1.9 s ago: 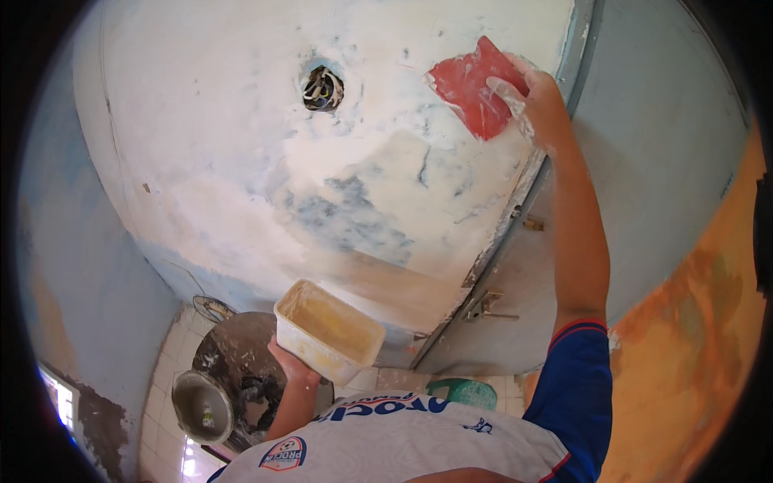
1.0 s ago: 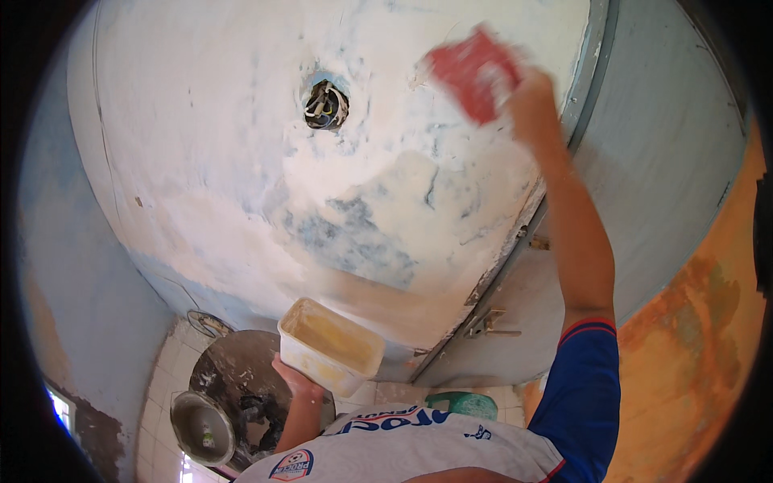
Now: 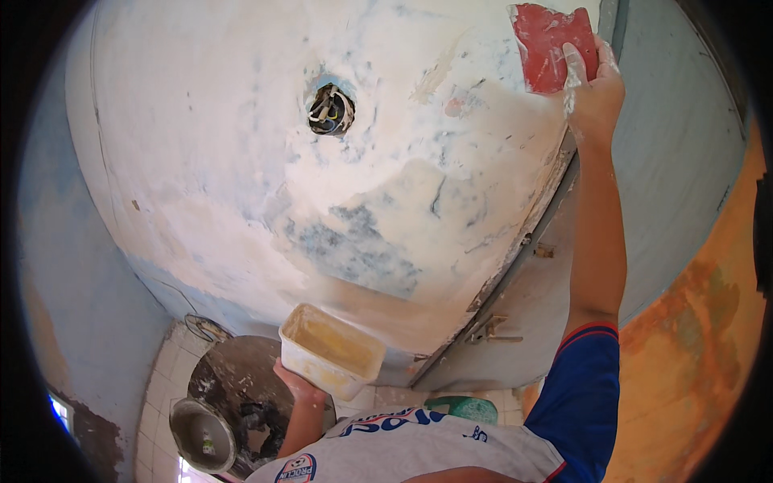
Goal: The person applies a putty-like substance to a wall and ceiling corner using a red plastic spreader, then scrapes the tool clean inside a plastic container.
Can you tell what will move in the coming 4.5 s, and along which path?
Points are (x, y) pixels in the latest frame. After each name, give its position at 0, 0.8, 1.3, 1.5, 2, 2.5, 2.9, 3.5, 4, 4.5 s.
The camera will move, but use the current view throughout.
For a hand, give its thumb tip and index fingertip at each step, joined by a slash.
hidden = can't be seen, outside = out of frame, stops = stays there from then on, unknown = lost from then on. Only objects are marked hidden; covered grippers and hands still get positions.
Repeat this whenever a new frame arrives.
red plastic spreader: (553, 47) (482, 74) (496, 67) (528, 36) (470, 104) (526, 47) (459, 103) (503, 67) (476, 107) (466, 136)
white rectangular plastic container: (331, 350) (331, 349) (317, 349) (317, 350) (313, 354) (315, 356) (315, 357) (315, 356) (319, 353) (321, 354)
right hand: (546, 50)/(554, 35) (507, 59)/(513, 36) (509, 64)/(512, 43) (523, 41)/(532, 24) (494, 84)/(498, 57) (529, 56)/(535, 37) (488, 86)/(490, 63) (508, 72)/(513, 53) (492, 109)/(497, 93) (500, 118)/(510, 100)

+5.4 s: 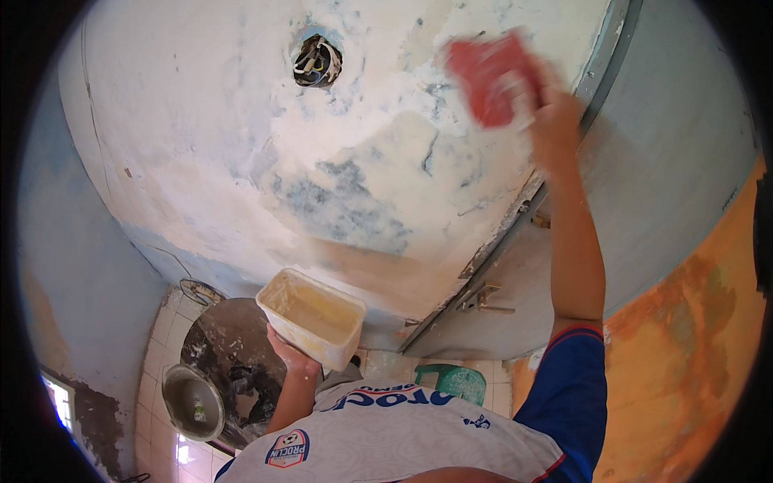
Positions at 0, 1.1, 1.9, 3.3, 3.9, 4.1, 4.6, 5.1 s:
red plastic spreader: (493, 77) (490, 72) (300, 429) (234, 458) (245, 467) (241, 467) (237, 469) (240, 473)
white rectangular plastic container: (310, 319) (329, 328) (293, 405) (248, 445) (251, 450) (253, 455) (249, 451) (243, 445)
left hand: (270, 324)/(289, 300) (283, 331)/(304, 307) (220, 408)/(238, 376) (186, 449)/(202, 413) (187, 450)/(202, 415) (187, 453)/(201, 417) (186, 451)/(200, 417) (186, 446)/(202, 416)
right hand: (523, 67)/(535, 55) (514, 69)/(532, 53) (324, 433)/(321, 424) (247, 468)/(241, 463) (255, 474)/(253, 470) (249, 474)/(247, 469) (243, 475)/(247, 473) (260, 480)/(253, 478)

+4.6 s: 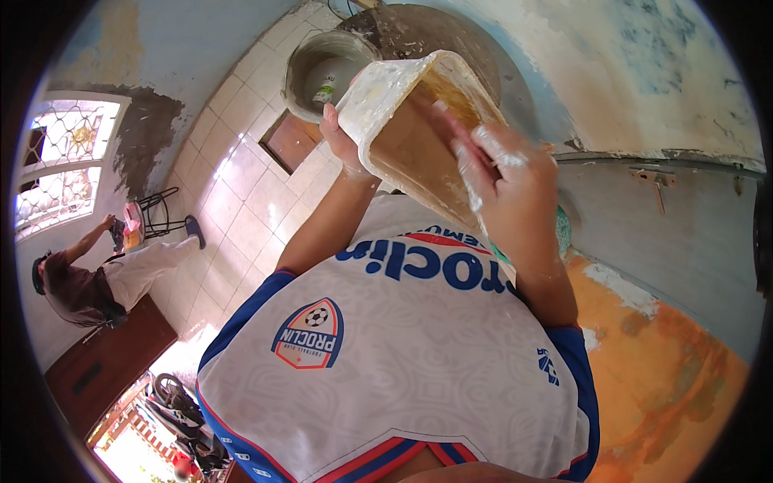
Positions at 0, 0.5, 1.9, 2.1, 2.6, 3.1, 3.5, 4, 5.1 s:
red plastic spreader: (455, 136) (458, 144) (644, 142) (668, 161) (707, 178) (731, 157) hidden hidden hidden
white rectangular plastic container: (425, 136) (424, 125) (582, 111) (603, 113) (621, 126) (612, 107) (603, 101) (597, 106) (594, 101)
left hand: (320, 104)/(372, 71) (325, 97)/(379, 70) (533, 52)/(561, 59) (570, 61)/(590, 65) (598, 74)/(617, 84) (581, 59)/(603, 67) (568, 53)/(593, 61) (560, 57)/(586, 67) (555, 53)/(582, 65)
right hand: (456, 152)/(469, 149) (488, 169)/(490, 158) (650, 175)/(661, 166) (669, 185)/(681, 179) (707, 192)/(712, 189) (729, 171)/(739, 175) unknown

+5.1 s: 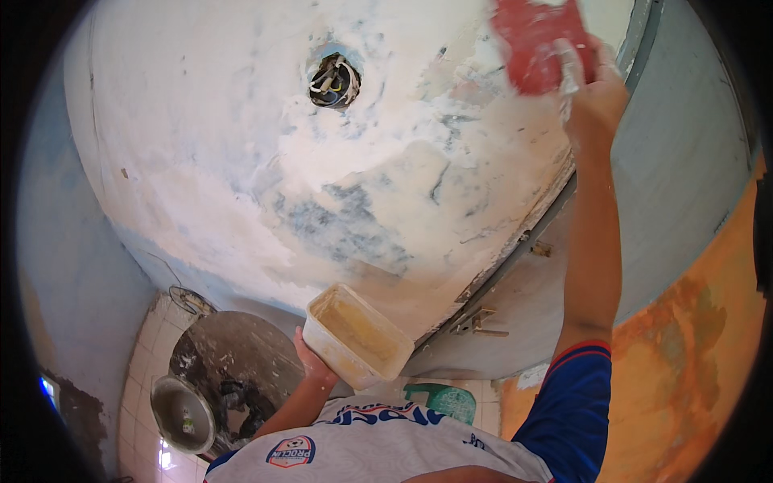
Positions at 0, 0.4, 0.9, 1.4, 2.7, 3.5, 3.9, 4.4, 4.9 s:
red plastic spreader: (541, 41) (496, 80) (539, 43) (483, 85) (501, 70) (510, 70) (518, 58) (514, 54) (527, 63)
right hand: (546, 47)/(557, 36) (526, 62)/(539, 47) (546, 43)/(556, 33) (513, 70)/(523, 56) (522, 66)/(525, 59) (534, 57)/(539, 48) (539, 46)/(540, 42) (537, 43)/(546, 42) (546, 52)/(553, 53)

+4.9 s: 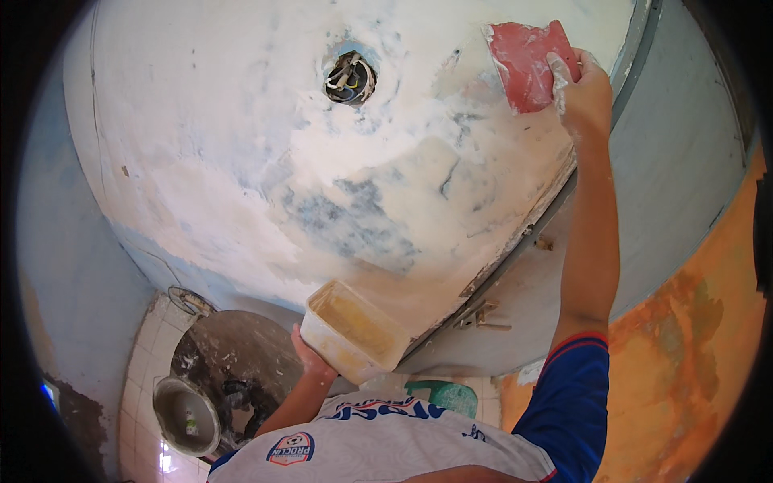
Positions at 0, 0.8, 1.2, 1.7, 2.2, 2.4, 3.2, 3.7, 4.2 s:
red plastic spreader: (531, 64) (503, 70) (542, 48) (502, 68) (523, 52) (509, 70) (499, 93) (525, 76) (523, 66)
white rectangular plastic container: (354, 332) (356, 327) (355, 327) (370, 342) (364, 340) (363, 342) (360, 349) (351, 357) (331, 328)
left hand: (295, 325)/(325, 308) (299, 321)/(329, 306) (297, 322)/(326, 306) (312, 344)/(339, 325) (304, 342)/(331, 322) unknown
right hand: (550, 54)/(556, 55) (537, 52)/(550, 41) (549, 46)/(556, 39) (529, 49)/(536, 38) (539, 45)/(545, 36) (532, 57)/(534, 52) (521, 96)/(523, 96) (543, 74)/(549, 72) (545, 57)/(545, 50)

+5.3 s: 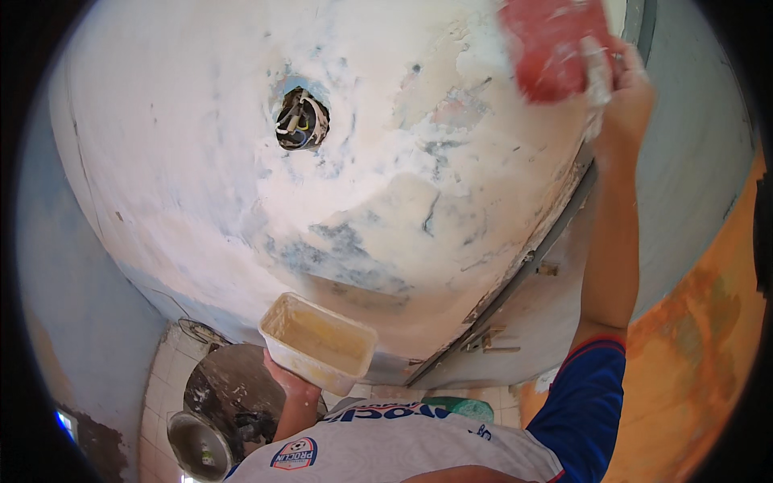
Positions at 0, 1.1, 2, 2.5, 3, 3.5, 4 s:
red plastic spreader: (554, 43) (530, 68) (512, 77) (514, 78) (506, 73) (505, 73) (518, 75)
white rectangular plastic container: (318, 343) hidden (324, 355) stops
right hand: (567, 46)/(568, 37) (559, 51)/(556, 42) (536, 98)/(536, 74) (532, 91)/(534, 74) (527, 82)/(527, 63) (529, 81)/(531, 61) (532, 89)/(541, 63)

